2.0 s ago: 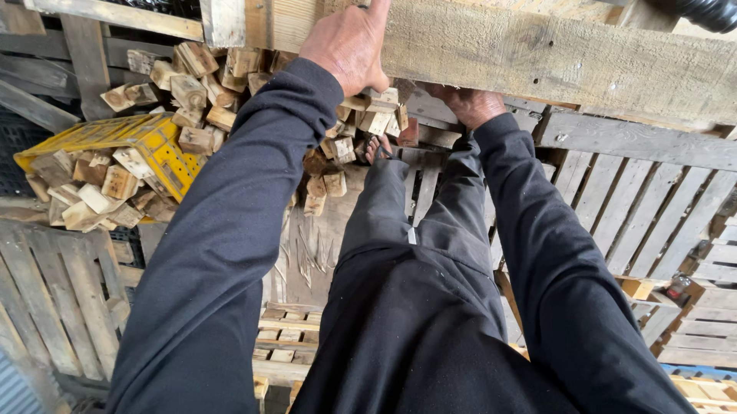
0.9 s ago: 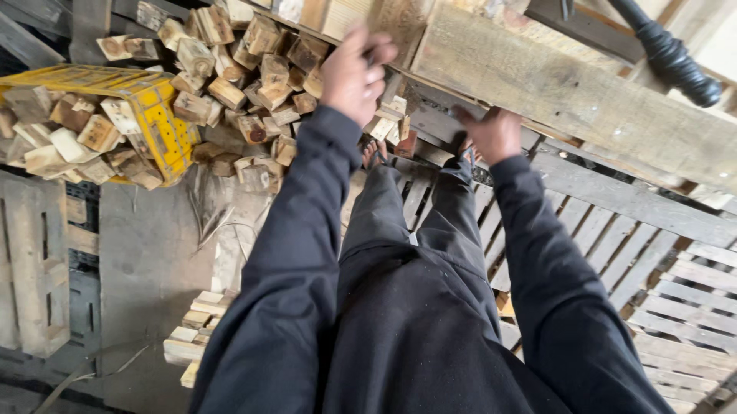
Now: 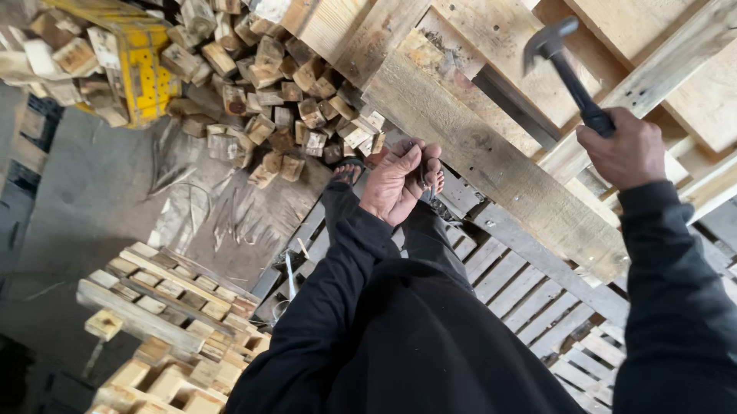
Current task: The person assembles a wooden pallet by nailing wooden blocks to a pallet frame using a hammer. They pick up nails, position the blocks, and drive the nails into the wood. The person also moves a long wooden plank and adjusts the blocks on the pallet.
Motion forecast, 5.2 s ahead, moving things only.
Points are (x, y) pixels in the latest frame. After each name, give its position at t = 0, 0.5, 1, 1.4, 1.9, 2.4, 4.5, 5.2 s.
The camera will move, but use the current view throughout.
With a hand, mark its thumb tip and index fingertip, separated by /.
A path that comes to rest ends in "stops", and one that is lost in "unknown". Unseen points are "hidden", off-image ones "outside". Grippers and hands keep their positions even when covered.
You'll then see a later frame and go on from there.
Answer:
black-handled claw hammer: (571, 78) (461, 209) (444, 191) (441, 192) (438, 195) (441, 205) (457, 181) (453, 176)
handful of nails: (419, 173) (397, 154) (379, 129) (410, 101) (415, 110) (405, 106) hidden (356, 83)
left hand: (413, 148)/(423, 142) (395, 137)/(408, 145) (383, 114)/(390, 120) (422, 113)/(425, 104) (425, 123)/(430, 114) (424, 128)/(430, 121) (381, 31)/(367, 26) (349, 48)/(360, 44)
right hand: (579, 132)/(599, 127) (441, 248)/(436, 251) (422, 233)/(427, 240) (414, 228)/(422, 230) (415, 229)/(420, 225) (418, 238)/(420, 243) (451, 224)/(462, 220) (439, 218)/(438, 224)

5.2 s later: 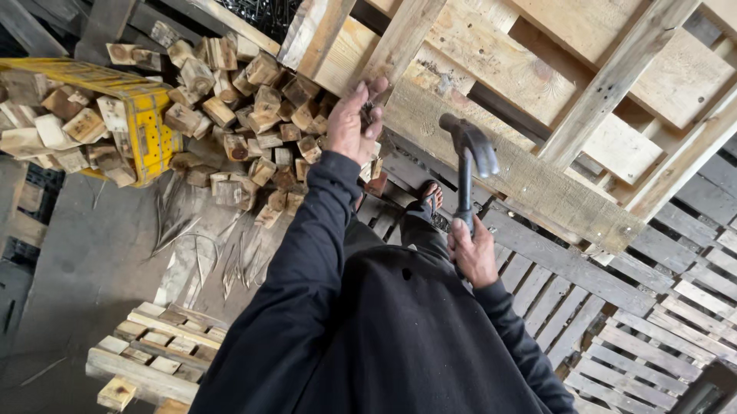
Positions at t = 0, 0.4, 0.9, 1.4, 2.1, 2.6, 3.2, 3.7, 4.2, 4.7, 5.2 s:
long wooden plank: (509, 170) (509, 170) (509, 170) (509, 170) (509, 170) (509, 170) (509, 170) (509, 170) (495, 154) (448, 84) (330, 125)
black-handled claw hammer: (465, 178) (460, 173) (465, 184) (469, 167) (449, 146) (457, 142) (472, 131) (544, 86) (496, 77) (496, 77) hidden
handful of nails: (368, 112) (380, 125) (396, 98) (398, 99) hidden hidden hidden hidden hidden hidden hidden
left hand: (361, 83)/(369, 79) (377, 100)/(384, 105) (411, 98)/(412, 92) (420, 96)/(419, 90) (366, 73)/(362, 73) (362, 76)/(361, 77) (361, 76)/(361, 80) (366, 70)/(366, 80) outside (347, 235)/(351, 240) (355, 247)/(348, 223)
right hand: (456, 219)/(454, 226) (457, 220)/(458, 229) (459, 230)/(459, 239) (459, 214)/(461, 215) (464, 185)/(475, 192) (481, 184)/(486, 192) (471, 188)/(472, 194) (542, 150)/(561, 144) (513, 142)/(522, 121) (436, 103)/(453, 75) (364, 136)/(380, 93)

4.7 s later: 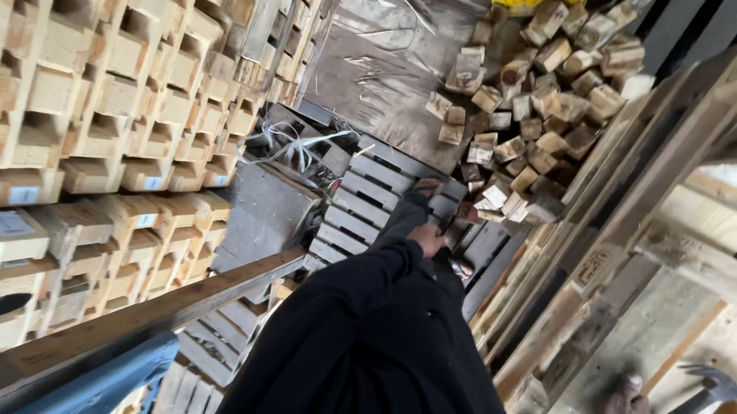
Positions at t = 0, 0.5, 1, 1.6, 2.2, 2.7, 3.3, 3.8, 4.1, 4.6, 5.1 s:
long wooden plank: (639, 351) (641, 248) outside outside outside outside outside outside stops
left hand: (457, 236)/(446, 237) (482, 262)/(493, 248) (372, 86)/(334, 14) (315, 30)/(288, 4) outside outside outside outside outside (345, 20)/(364, 15) (381, 54)/(387, 54)
right hand: (616, 337)/(643, 353) (654, 296)/(685, 306) (409, 12)/outside outside outside/(355, 1) outside/(318, 6) outside/(321, 4) outside outside (374, 24)/(373, 35) (402, 58)/(396, 63)

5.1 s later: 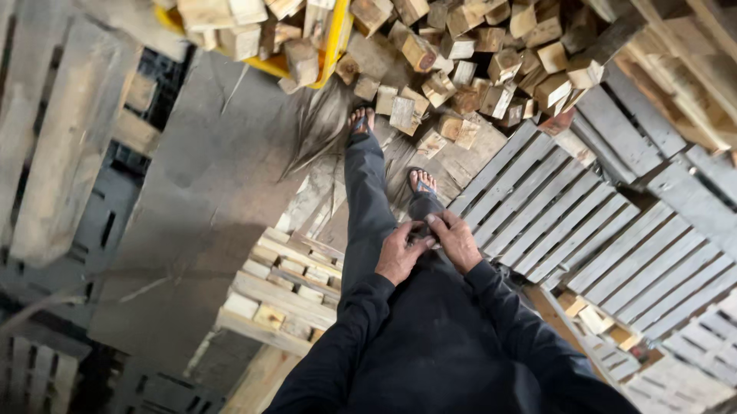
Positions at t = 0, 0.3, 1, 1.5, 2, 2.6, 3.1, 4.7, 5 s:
wooden block with reddish knot: (419, 53) (419, 53) (419, 53) (407, 60) (397, 76) (386, 84) (539, 62) hidden hidden
wooden block with dark nail stains: hidden hidden (452, 54) (455, 70) (392, 119) (386, 127) (527, 128) hidden hidden
pale stamped wooden block: hidden hidden (436, 59) (436, 59) (436, 59) (434, 70) (551, 132) hidden outside
left hand: (430, 239)/(420, 226) (391, 171)/(382, 162) (419, 50)/(406, 59) (393, 72)/(400, 78) (378, 96)/(392, 100) (373, 102)/(384, 108) (519, 89)/(506, 73) unknown
right hand: (431, 212)/(427, 215) (430, 160)/(425, 167) (463, 52)/(462, 56) (458, 64)/(472, 71) (436, 88)/(439, 81) (424, 67)/(442, 47) (589, 136)/(576, 126) unknown

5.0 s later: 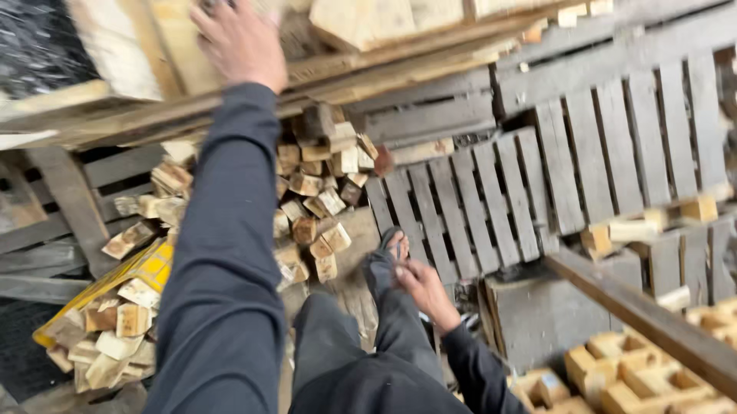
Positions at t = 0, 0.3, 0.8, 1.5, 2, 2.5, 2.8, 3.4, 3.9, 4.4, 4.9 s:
wooden block with dark nail stains: hidden outside outside outside outside outside (240, 8) outside outside outside outside
pale stamped wooden block: (359, 18) (359, 18) outside outside (350, 25) outside outside stops
left hand: (268, 9)/outside (294, 14)/outside (293, 22)/outside (369, 30)/(305, 33) (350, 52)/(342, 104) (328, 33)/(307, 99) (264, 39)/(186, 32) (234, 28)/(258, 37) (370, 46)/(284, 19) (322, 13)/outside (336, 28)/outside
right hand: (394, 262)/(390, 259) (411, 177)/(399, 163) (368, 51)/(346, 6) outside outside outside outside (510, 22)/(517, 32) (504, 69)/(510, 76) (506, 54)/(513, 61) outside

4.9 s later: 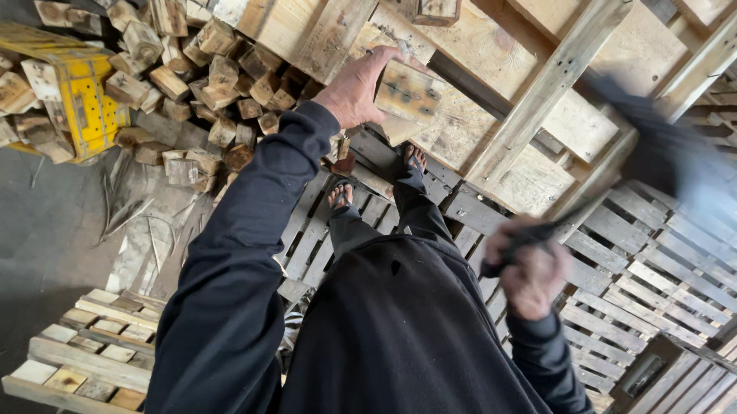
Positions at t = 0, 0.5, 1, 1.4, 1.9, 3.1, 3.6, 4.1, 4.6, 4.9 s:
black-handled claw hammer: (582, 201) (537, 156) (523, 149) (459, 158) (449, 182) (477, 125) (424, 129) (455, 158) (461, 143) (453, 142)
wooden block with dark nail stains: (409, 92) (410, 98) (409, 92) (404, 100) (347, 109) (435, 69) (370, 85) (403, 67) (362, 62) (404, 23)
pale stamped wooden block: (398, 129) (398, 129) (398, 129) (398, 129) (398, 129) hidden hidden hidden hidden (365, 71)
left hand: (385, 117)/(398, 59) (397, 119)/(404, 50) (399, 119)/(407, 52) (391, 130)/(401, 73) (376, 125)/(365, 112) (439, 106)/(406, 76) (380, 118)/(347, 95) (408, 104)/(373, 54) (392, 101)/(329, 79) (371, 84)/(359, 67)
right hand: (537, 275)/(523, 243) (511, 212)/(498, 217) (506, 201)/(496, 215) (459, 196)/(457, 204) (450, 212)/(448, 229) (464, 162)/(465, 175) (421, 167)/(422, 179) (442, 208)/(444, 213) (451, 191)/(451, 197) (444, 186)/(444, 197)

